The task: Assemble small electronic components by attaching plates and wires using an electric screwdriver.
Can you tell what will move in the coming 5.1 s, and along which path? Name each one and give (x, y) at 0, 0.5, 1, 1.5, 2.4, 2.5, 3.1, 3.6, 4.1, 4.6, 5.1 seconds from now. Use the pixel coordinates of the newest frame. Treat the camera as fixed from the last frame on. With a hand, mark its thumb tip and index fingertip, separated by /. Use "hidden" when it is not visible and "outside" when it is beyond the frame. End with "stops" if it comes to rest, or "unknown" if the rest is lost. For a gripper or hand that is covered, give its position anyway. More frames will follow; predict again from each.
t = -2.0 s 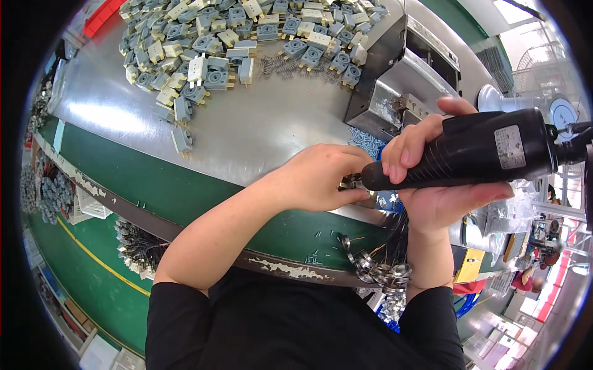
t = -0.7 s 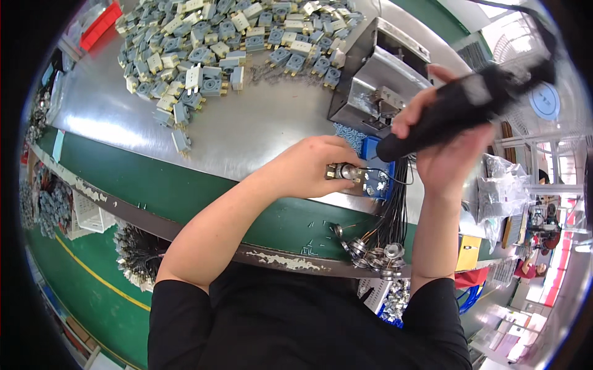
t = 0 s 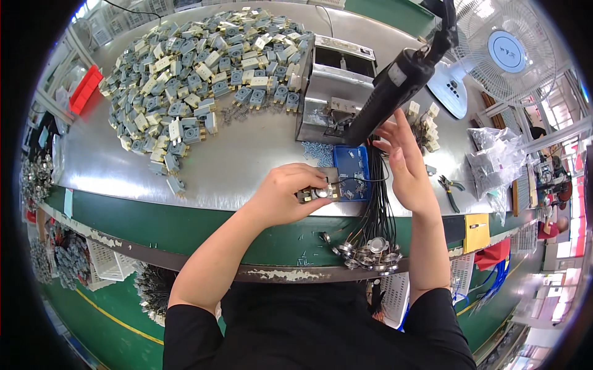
thermostat assembly with black lead: (317, 194) (317, 190) (305, 179) (431, 129) (426, 114) stops
round metal capsule with black lead: (325, 238) (325, 238) (325, 238) (325, 238) (337, 246) (332, 242) (294, 198) (285, 193) (310, 176) (322, 190) (315, 209)
left hand: (324, 203)/(324, 187) (325, 200)/(325, 180) (310, 187)/(304, 168) (329, 225)/(322, 188) (333, 256)/(344, 243) (334, 251)/(343, 236) (314, 209)/(310, 195) (305, 199)/(299, 188) (311, 189)/(314, 169) (321, 193)/(334, 181) (319, 228)/(318, 202)
right hand: (393, 145)/(390, 105) (363, 186)/(358, 147) (318, 192)/(324, 175) (427, 126)/(428, 118) (415, 151)/(416, 151) (381, 171)/(382, 170) (348, 197)/(341, 184) (334, 193)/(328, 188) (340, 183)/(337, 176) (343, 184)/(342, 181) (331, 206)/(337, 200)

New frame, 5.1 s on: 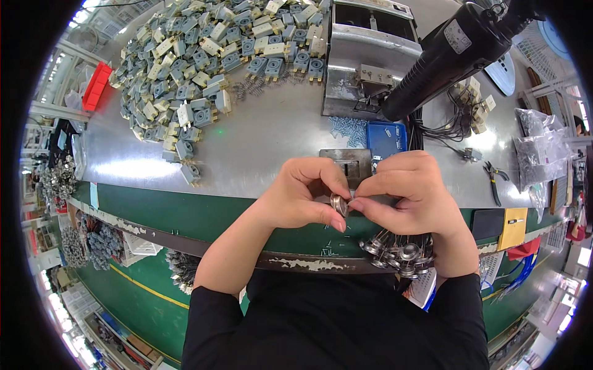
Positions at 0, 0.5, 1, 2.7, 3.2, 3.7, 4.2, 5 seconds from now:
round metal capsule with black lead: (339, 205) (339, 185) (338, 174) (336, 171) (336, 162) (396, 164) (327, 183) (429, 158)
grey and cream switch housing: (191, 173) (191, 173) (191, 173) (191, 173) (191, 173) (184, 174) (268, 170) (350, 167)
left hand: (342, 229)/(343, 198) (355, 202)/(331, 185) (332, 173)/(333, 168) (336, 169)/(343, 175) (337, 160)/(343, 156) (198, 172)/(179, 169) (268, 182)/(265, 137) (355, 174)/(352, 157)
right hand: (358, 204)/(364, 198) (355, 185)/(361, 183) (361, 184)/(351, 164) (370, 175)/(343, 152) (363, 168)/(340, 146) (404, 159)/(389, 147) (387, 158)/(384, 156) (415, 146)/(419, 142)

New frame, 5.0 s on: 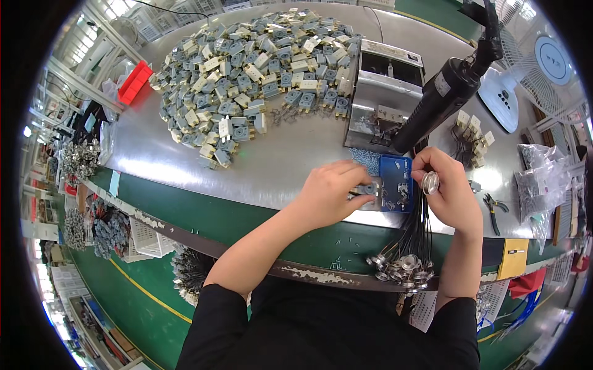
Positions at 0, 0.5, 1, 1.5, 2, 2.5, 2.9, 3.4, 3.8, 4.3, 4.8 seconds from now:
round metal capsule with black lead: (429, 182) (431, 186) (421, 197) (416, 201) (416, 184) (388, 168) (353, 178) (364, 189) stops
left hand: (368, 198)/(367, 182) (366, 201)/(365, 189) (315, 118)/(316, 112) (321, 133)/(320, 128) (348, 174)/(352, 171) (362, 202)/(362, 187) (360, 194)/(360, 166) (362, 200)/(362, 180) (365, 203)/(366, 183) stops
right hand: (419, 174)/(422, 170) (422, 179)/(419, 166) (421, 194)/(410, 189) (420, 200)/(412, 199) (432, 192)/(421, 194) (407, 177)/(402, 173) (378, 186)/(374, 176) (386, 188)/(382, 180) (386, 194)/(379, 190) stops

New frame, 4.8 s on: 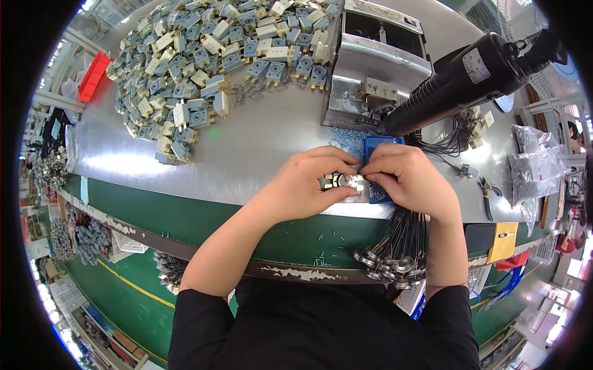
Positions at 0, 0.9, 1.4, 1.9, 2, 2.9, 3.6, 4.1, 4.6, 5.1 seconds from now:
black electric screwdriver: (454, 83) (454, 83) (454, 83) (454, 83) (454, 83) (458, 45) (455, 42) (453, 36) (460, 42) (453, 40)
right hand: (374, 180)/(368, 175) (378, 175)/(375, 165) (363, 175)/(363, 156) (367, 173)/(371, 160) (382, 179)/(390, 168) (510, 47)/(438, 3) (498, 35)/(432, 2) (492, 27)/(425, 8) (503, 39)/(431, 2) (491, 42)/(426, 9)

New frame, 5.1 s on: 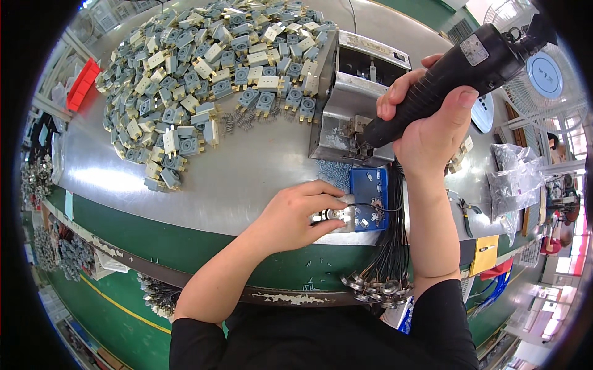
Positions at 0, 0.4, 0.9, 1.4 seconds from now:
black electric screwdriver: (440, 83) (446, 130) (438, 170) (441, 204)
right hand: (478, 97)/(418, 52) (502, 161)/(408, 76) (461, 220)/(389, 115) (459, 278)/(403, 166)

